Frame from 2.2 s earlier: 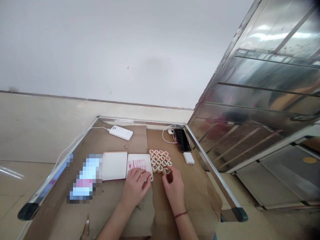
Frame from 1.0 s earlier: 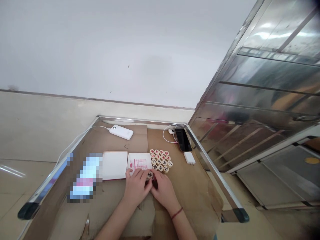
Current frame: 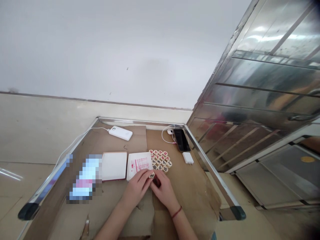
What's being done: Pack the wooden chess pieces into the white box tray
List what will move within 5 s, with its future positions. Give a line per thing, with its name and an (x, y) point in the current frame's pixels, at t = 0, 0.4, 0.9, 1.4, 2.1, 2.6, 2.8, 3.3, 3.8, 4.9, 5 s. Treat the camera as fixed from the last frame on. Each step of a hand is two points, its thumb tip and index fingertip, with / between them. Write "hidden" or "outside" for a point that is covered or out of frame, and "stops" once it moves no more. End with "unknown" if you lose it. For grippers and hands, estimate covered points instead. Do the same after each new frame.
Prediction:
folded white and red chessboard sheet: (141, 165) (141, 165) (141, 165) (141, 165) (141, 165) (141, 165) (141, 165) (136, 168) (137, 167) (166, 186) (166, 186)
round wooden chess piece, black character: (151, 175) (148, 171) (148, 173) (149, 175) (174, 172) (171, 169) stops
left hand: (149, 179)/(153, 172) (146, 175)/(148, 167) (147, 176)/(147, 171) (149, 178)/(148, 173) (149, 178)/(149, 173) (147, 176)/(149, 179) (147, 177)/(149, 179) (131, 178)/(132, 174) (132, 176)/(132, 176) (131, 174)/(132, 174) (131, 172)/(132, 173)
right hand: (152, 180)/(149, 177) (150, 176)/(147, 178) (173, 170)/(173, 171) (165, 174)/(165, 172) (173, 174)/(173, 169) (171, 174)/(172, 169) (172, 175)/(173, 168) (142, 169)/(136, 165) (141, 165)/(138, 164) (166, 191)/(164, 184) (166, 190)/(164, 184)

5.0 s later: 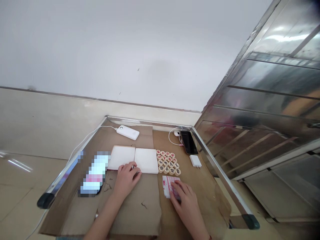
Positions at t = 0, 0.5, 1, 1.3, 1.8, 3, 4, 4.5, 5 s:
white box tray: (146, 161) (146, 161) (146, 161) (146, 161) (146, 161) (146, 161) (145, 168) (146, 174) (147, 176)
folded white and red chessboard sheet: (173, 187) (174, 187) (174, 187) (174, 187) (174, 187) (174, 187) (170, 186) (148, 177) (146, 175)
left hand: (138, 171)/(139, 172) (136, 175)/(136, 182) (136, 174)/(135, 181) (136, 174)/(135, 181) (136, 174)/(135, 182) (137, 174)/(135, 181) (141, 178)/(141, 180) (138, 181)/(139, 185) (134, 179)/(137, 176)
right hand: (172, 191)/(171, 185) (143, 181)/(142, 184) (143, 178)/(144, 184) (142, 178)/(144, 185) (142, 178)/(144, 186) (142, 178)/(145, 186) (169, 190)/(167, 189) (145, 184)/(143, 183) (143, 181)/(142, 184)

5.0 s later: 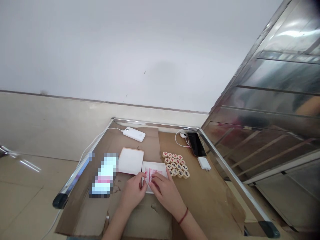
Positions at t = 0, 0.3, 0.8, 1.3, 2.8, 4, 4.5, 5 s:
round wooden chess piece, red character: (165, 154) (165, 154) (161, 151) (145, 167) stops
round wooden chess piece, red character: (170, 155) hidden hidden hidden (167, 156) (152, 167) stops
left hand: (143, 182)/(145, 179) (142, 185)/(146, 181) (143, 184)/(145, 181) (141, 176)/(144, 170) (142, 178)/(148, 173) (144, 175)/(149, 170) (149, 175)/(154, 172) (150, 181)/(154, 179)
right hand: (152, 183)/(151, 187) (164, 158)/(163, 155) (162, 152)/(161, 152) (149, 169)/(143, 166) (169, 155)/(168, 153) (156, 171)/(149, 168) (173, 153)/(173, 154) (170, 153)/(172, 150)

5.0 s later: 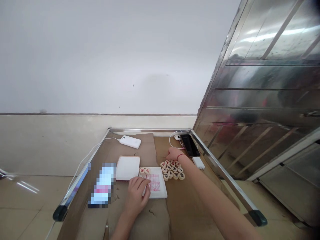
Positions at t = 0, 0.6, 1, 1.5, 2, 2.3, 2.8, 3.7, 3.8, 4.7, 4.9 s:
round wooden chess piece, red character: (168, 157) (166, 150) (155, 179) (154, 173) (152, 172) hidden hidden hidden hidden hidden hidden
round wooden chess piece, red character: (176, 160) (176, 160) (176, 160) (176, 160) (176, 160) (176, 160) (176, 160) (174, 157) (174, 150) (157, 171) (159, 172)
left hand: (147, 186)/(150, 184) (146, 185)/(150, 185) (150, 188)/(156, 177) (154, 173)/(154, 174) (151, 174)/(153, 167) (149, 174)/(153, 168) (153, 174)/(153, 167) (154, 174)/(154, 166) (153, 170)/(154, 159) (156, 175)/(158, 170) (161, 179)/(160, 175)
right hand: (165, 157)/(167, 154) (164, 154)/(164, 154) (152, 184)/(151, 181) (165, 182)/(166, 180) (161, 180)/(158, 175) (155, 172)/(152, 172) (161, 168)/(157, 165) (173, 156)/(173, 151) (171, 153)/(172, 147) (169, 169)/(171, 166) (169, 169)/(173, 168)

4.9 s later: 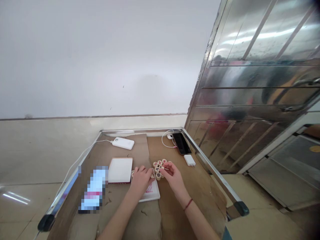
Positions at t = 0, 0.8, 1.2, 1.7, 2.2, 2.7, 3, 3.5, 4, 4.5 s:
round wooden chess piece, red character: (155, 164) hidden hidden hidden (155, 163) (153, 161) (152, 161) (137, 177) (132, 182) (135, 179)
left hand: (153, 179)/(152, 175) (147, 173)/(148, 169) (146, 186)/(146, 180) (145, 173)/(148, 167) (150, 172)/(150, 164) (149, 173)/(150, 166) (140, 174)/(141, 167) (133, 191)/(132, 177) (132, 185)/(134, 183) (135, 181)/(134, 177)
right hand: (160, 168)/(164, 167) (156, 174)/(151, 171) (154, 173)/(150, 174) (153, 172)/(151, 173) (158, 163)/(154, 160) (155, 166)/(151, 164) (156, 167)/(152, 164) (138, 176)/(136, 175) (145, 176)/(147, 175) (147, 181)/(146, 178)

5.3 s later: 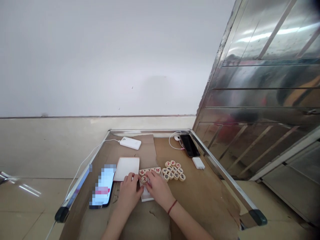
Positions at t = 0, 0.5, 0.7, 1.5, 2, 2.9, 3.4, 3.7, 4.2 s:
round wooden chess piece, red character: (167, 164) (167, 164) (167, 163) (164, 160) (152, 169) (157, 174) (150, 178) stops
left hand: (139, 185)/(140, 180) (140, 184)/(140, 184) (140, 183)/(142, 184) (149, 180)/(147, 180) (149, 174)/(151, 166) (150, 180)/(152, 178) (144, 182)/(146, 174) (141, 179)/(144, 170) (142, 179)/(143, 174)
right hand: (149, 183)/(145, 179) (148, 182)/(145, 180) (162, 165)/(160, 164) (165, 160)/(164, 161) (152, 171)/(151, 167) (156, 174)/(157, 173) (154, 183)/(148, 179) (152, 182)/(147, 180) (153, 179)/(151, 178)

